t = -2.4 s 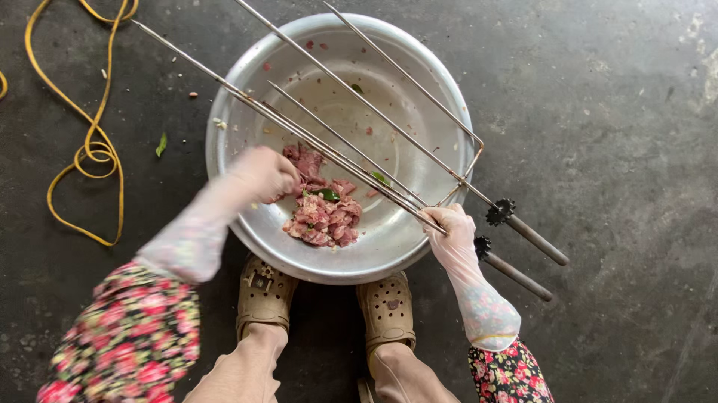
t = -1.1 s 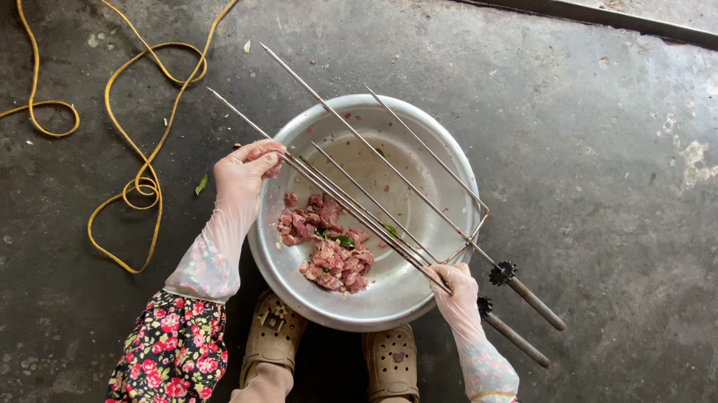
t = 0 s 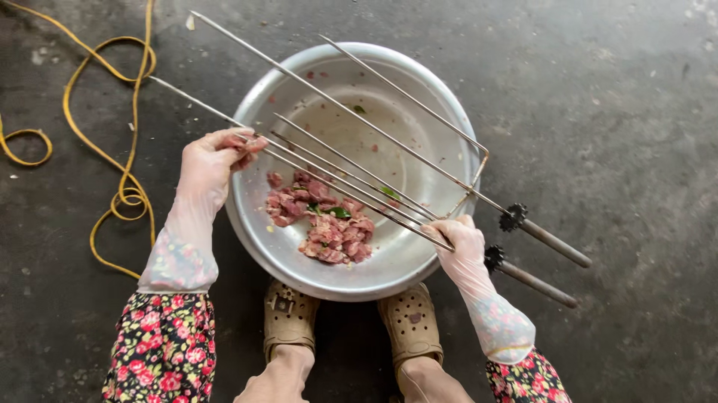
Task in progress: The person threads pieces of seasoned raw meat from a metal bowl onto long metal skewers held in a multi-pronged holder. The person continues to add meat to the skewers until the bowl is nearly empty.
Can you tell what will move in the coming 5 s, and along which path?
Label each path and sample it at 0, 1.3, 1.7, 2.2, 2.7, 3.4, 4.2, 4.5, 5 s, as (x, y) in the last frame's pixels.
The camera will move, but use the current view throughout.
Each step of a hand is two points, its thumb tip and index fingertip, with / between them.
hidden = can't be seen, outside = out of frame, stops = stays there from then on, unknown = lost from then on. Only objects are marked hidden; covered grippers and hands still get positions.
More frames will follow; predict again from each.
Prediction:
three-pronged metal skewer with gear handle: (359, 191) (351, 199) (357, 195) (352, 189) (348, 187) (347, 183) (357, 184) (362, 185) (356, 177)
thick chunk of raw meat: (239, 150) (247, 147) (249, 143) (267, 150) (336, 193) (338, 192) (338, 187) (338, 187) (352, 186)
small raw meat piece with herb: hidden hidden hidden hidden hidden hidden hidden (300, 203) (235, 123)
left hand: (245, 144)/(251, 135) (238, 136)/(249, 131) (225, 136)/(242, 127) (269, 145)/(280, 154) (332, 202)/(329, 198) (369, 213)/(368, 208) (308, 218)/(305, 208) (306, 206)/(304, 203) (229, 123)/(230, 116)

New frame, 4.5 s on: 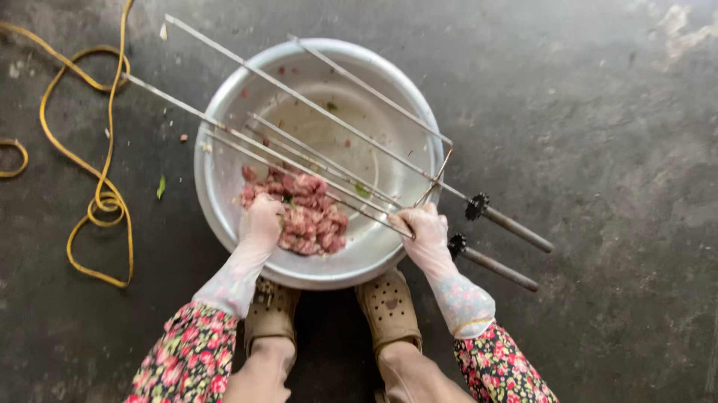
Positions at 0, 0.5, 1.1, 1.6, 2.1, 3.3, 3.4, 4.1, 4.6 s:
three-pronged metal skewer with gear handle: (331, 182) (325, 176) (320, 176) (320, 173) (314, 174) (317, 179) (322, 179) (310, 173) (318, 179)
thick chunk of raw meat: (307, 186) (322, 185) (319, 186) (319, 178) (314, 185) (317, 185) (316, 180) (311, 184) (317, 187)
small raw meat piece with herb: (273, 205) (199, 125) (196, 123) (272, 164) hidden hidden hidden hidden hidden
small raw meat piece: hidden hidden hidden hidden hidden (211, 129) (283, 164) hidden hidden
left hand: (279, 208)/(277, 206) (193, 125)/(193, 118) (192, 121)/(196, 115) (269, 155)/(271, 140) (259, 194)/(260, 192) (224, 138)/(223, 115) (273, 167)/(278, 146) (236, 171)/(237, 172) (193, 118)/(193, 107)

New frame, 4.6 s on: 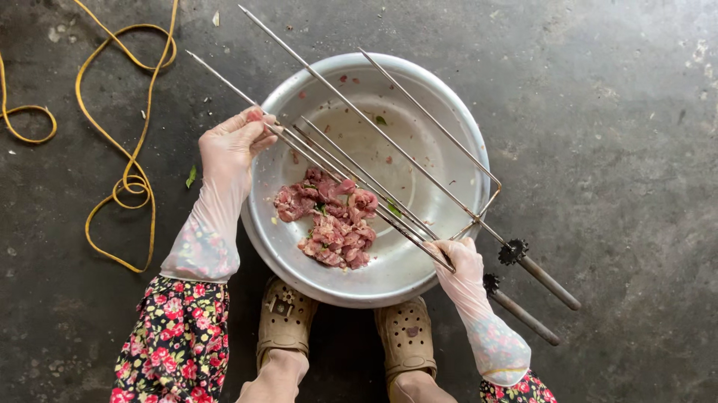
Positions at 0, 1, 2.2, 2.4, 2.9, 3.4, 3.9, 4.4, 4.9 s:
thick chunk of raw meat: (362, 203) (363, 207) (368, 204) (382, 217) (382, 217) (385, 214) (386, 217) (390, 222) (392, 224)
small raw meat piece: (257, 116) (345, 193) hidden hidden hidden hidden hidden hidden hidden
small raw meat piece: hidden hidden (318, 160) (364, 203) (363, 203) hidden hidden hidden hidden
small raw meat piece: hidden hidden hidden hidden hidden (271, 131) (282, 128) (363, 204) (365, 206)
left hand: (261, 122)/(262, 112) (307, 191)/(308, 191) (313, 164)/(321, 149) (338, 205)/(353, 193) (310, 206)/(312, 204) (267, 132)/(272, 124) (287, 127)/(290, 113) (296, 210)/(302, 210) (302, 185)/(307, 178)

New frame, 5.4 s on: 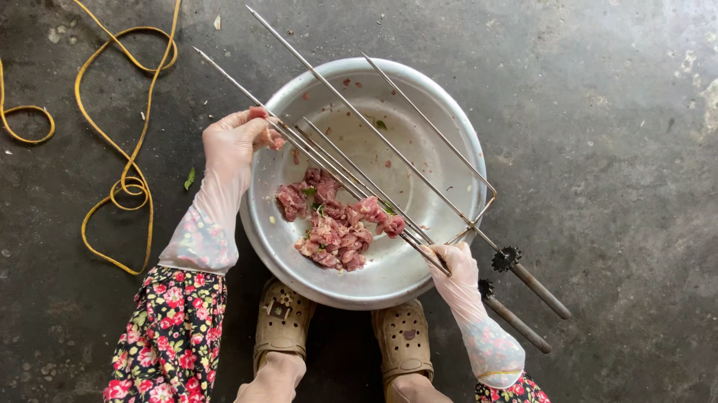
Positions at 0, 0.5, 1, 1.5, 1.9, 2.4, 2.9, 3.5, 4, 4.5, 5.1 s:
thick chunk of raw meat: (393, 225) (390, 224) (395, 222) (395, 222) (395, 215) (408, 220) (407, 227) (408, 223) (408, 222) (404, 222) (402, 225)
strip of raw meat: (267, 127) (282, 136) (272, 117) (274, 117) (357, 173) (380, 194) (380, 199) (380, 198) (380, 197) hidden hidden
raw meat piece: hidden hidden hidden hidden hidden hidden (309, 199) (265, 123) (280, 120) (371, 195) (372, 200)
left hand: (267, 119)/(266, 114) (282, 135)/(279, 104) (260, 116)/(264, 106) (269, 116)/(273, 104) (342, 180)/(355, 164) (321, 217)/(331, 215) (313, 204)/(316, 199) (266, 122)/(262, 111) (286, 124)/(291, 114) (288, 205)/(290, 199) (291, 172)/(300, 170)

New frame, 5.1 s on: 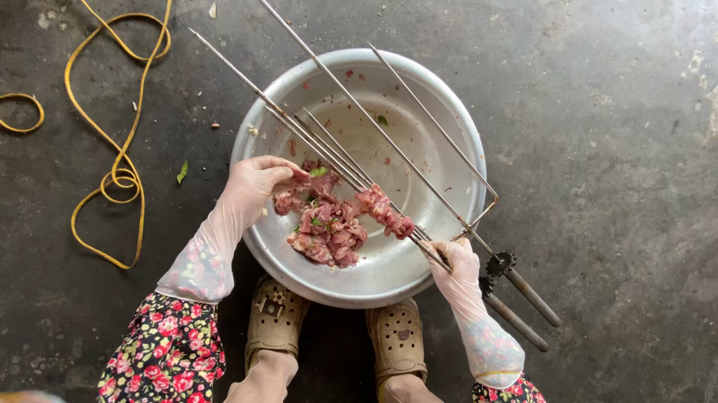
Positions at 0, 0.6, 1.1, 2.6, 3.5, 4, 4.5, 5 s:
raw meat piece with green leaf: (298, 177) (275, 146) (271, 117) (283, 120) (274, 110) (359, 188) stops
left hand: (289, 168)/(299, 167) (274, 141)/(281, 137) (270, 110)/(273, 94) (272, 119)/(283, 109) (269, 107)/(279, 98) (345, 195)/(359, 184) (295, 199)/(295, 195) (295, 196)/(300, 193)

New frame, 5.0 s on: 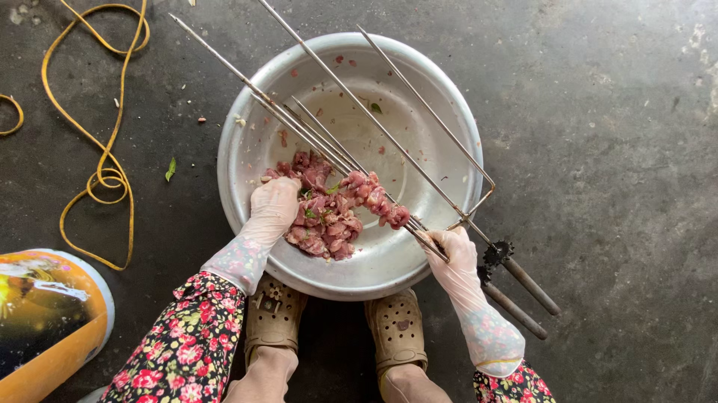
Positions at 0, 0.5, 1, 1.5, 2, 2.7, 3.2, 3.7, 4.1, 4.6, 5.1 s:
thin strip of raw meat: hidden (304, 181) (275, 154) (244, 106) (259, 103) (265, 117) (338, 165) (321, 156) (313, 150) (257, 106) (265, 106)
left hand: (292, 191)/(297, 187) (298, 185)/(295, 182) (281, 154)/(282, 146) (244, 110)/(242, 92) (256, 102)/(256, 82) (265, 114)/(267, 93) (293, 164)/(280, 138) (313, 151)/(318, 150) (298, 138)/(305, 135) (241, 97)/(234, 92) (258, 104)/(268, 88)

